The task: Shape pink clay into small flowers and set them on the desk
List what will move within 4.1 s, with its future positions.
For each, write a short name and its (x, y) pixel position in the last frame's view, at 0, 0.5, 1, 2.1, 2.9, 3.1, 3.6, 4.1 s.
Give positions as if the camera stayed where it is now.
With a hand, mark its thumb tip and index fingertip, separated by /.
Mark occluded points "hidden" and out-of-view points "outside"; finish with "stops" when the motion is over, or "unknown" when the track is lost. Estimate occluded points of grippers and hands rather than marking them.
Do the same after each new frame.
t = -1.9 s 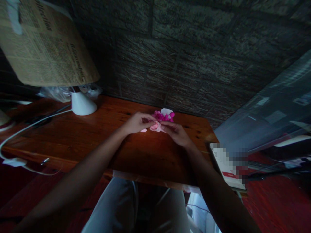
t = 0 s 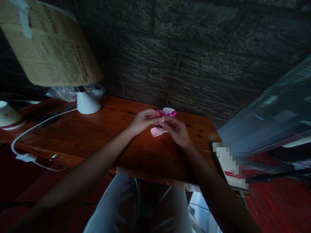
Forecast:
small piece of light pink clay: (162, 120) (169, 117) (168, 121) (164, 121) (163, 118) (163, 119) (161, 119) (172, 118)
left hand: (162, 121)/(159, 117) (156, 111)/(153, 112) (160, 117)/(157, 116) (164, 125)/(166, 120) (164, 120)/(165, 115) (164, 121)/(165, 118) (163, 119)/(163, 119) (158, 111)/(161, 120)
right hand: (161, 125)/(159, 119) (170, 117)/(166, 120) (166, 119)/(166, 126) (163, 123)/(161, 116) (164, 122)/(163, 115) (164, 122)/(162, 118) (160, 123)/(161, 116) (171, 120)/(170, 120)

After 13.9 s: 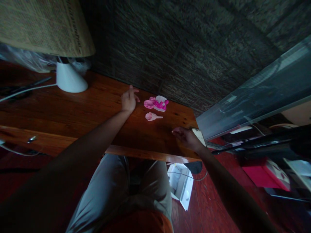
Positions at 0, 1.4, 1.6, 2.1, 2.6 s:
small piece of light pink clay: (173, 131) (176, 131) (177, 136) (177, 129) (177, 134)
right hand: (174, 133)/(171, 132) (172, 141)/(173, 131) (176, 143)/(174, 136) (176, 140)/(176, 130) (186, 140)/(182, 135)

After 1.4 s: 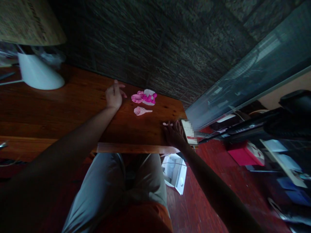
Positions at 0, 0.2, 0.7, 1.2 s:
right hand: (163, 134)/(163, 125) (167, 135)/(165, 128) (167, 132)/(167, 123) (176, 132)/(172, 127)

